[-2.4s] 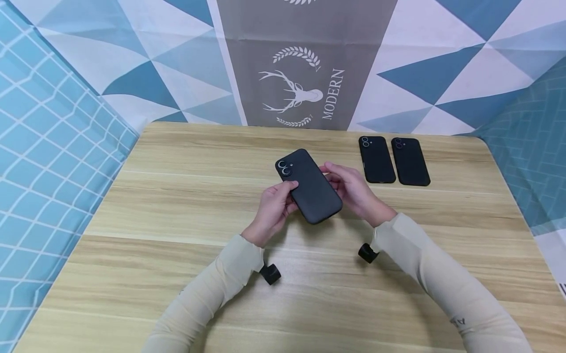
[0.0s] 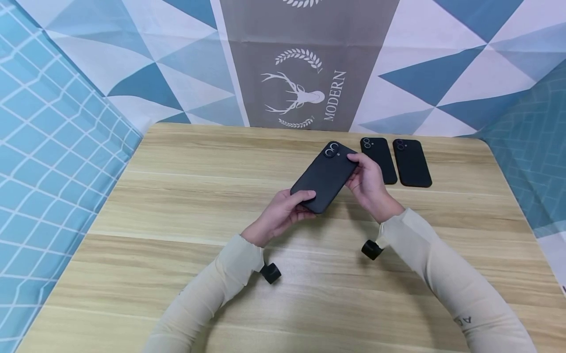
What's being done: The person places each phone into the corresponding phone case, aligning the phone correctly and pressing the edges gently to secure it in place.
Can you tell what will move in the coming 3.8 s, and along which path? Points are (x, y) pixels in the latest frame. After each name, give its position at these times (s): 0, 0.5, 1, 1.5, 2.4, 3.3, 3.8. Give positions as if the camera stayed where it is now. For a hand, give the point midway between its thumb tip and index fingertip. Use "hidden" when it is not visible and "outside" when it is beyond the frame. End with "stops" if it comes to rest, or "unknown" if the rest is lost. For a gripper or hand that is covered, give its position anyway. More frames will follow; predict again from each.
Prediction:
phone in a black case: (325, 177) (326, 171) (324, 170) (321, 168) (315, 162) (307, 160) (306, 162)
left hand: (310, 195) (306, 193) (299, 189) (292, 184) (283, 167) (324, 173) (323, 174)
right hand: (343, 154) (348, 153) (347, 157) (349, 159) (345, 164) (339, 164) (335, 178)

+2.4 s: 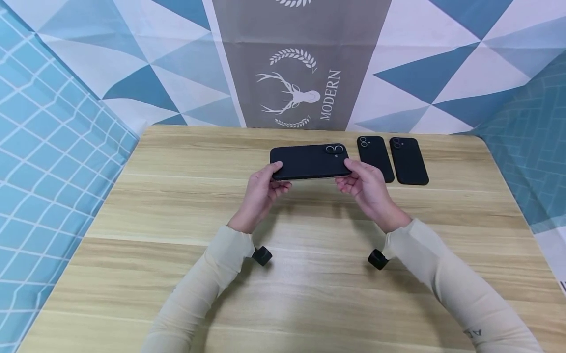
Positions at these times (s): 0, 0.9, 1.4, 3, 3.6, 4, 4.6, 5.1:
phone in a black case: (310, 162) (303, 160) (301, 162) (301, 162) (304, 161) (314, 161) (316, 159) (325, 161)
left hand: (279, 167) (321, 173) (319, 173) (319, 175) (318, 176) (288, 169) (287, 168) (296, 169)
right hand: (340, 163) (334, 163) (330, 177) (330, 176) (330, 174) (339, 174) (341, 171) (308, 178)

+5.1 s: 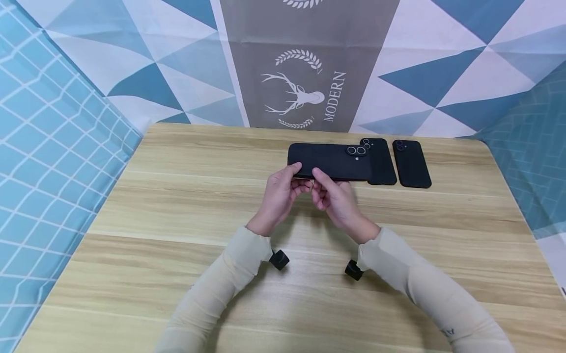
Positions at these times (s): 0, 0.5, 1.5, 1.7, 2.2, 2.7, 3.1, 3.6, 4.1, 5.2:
phone in a black case: (329, 162) (335, 161) (335, 159) (334, 159) (335, 158) (330, 163) (321, 170) (319, 172) (314, 166) (311, 168)
left hand: (300, 169) (298, 170) (301, 175) (302, 178) (310, 186) (297, 174) (293, 170) (295, 174) (293, 171) (292, 167)
right hand: (312, 178) (318, 177) (312, 177) (313, 178) (323, 182) (326, 188) (326, 194) (325, 197) (322, 167) (319, 166)

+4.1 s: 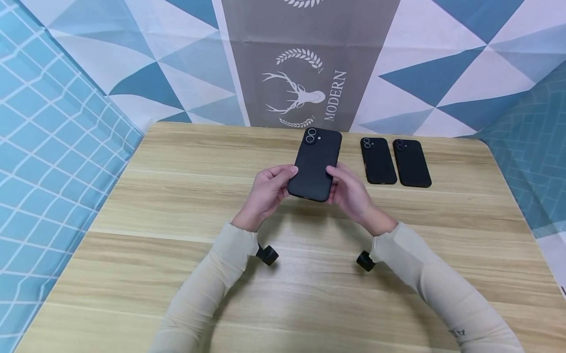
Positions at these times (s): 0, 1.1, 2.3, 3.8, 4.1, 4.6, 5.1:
phone in a black case: (315, 165) (312, 167) (321, 163) (328, 160) stops
left hand: (294, 169) (293, 166) (305, 165) (313, 162) stops
right hand: (323, 166) (320, 165) (328, 161) (336, 162) stops

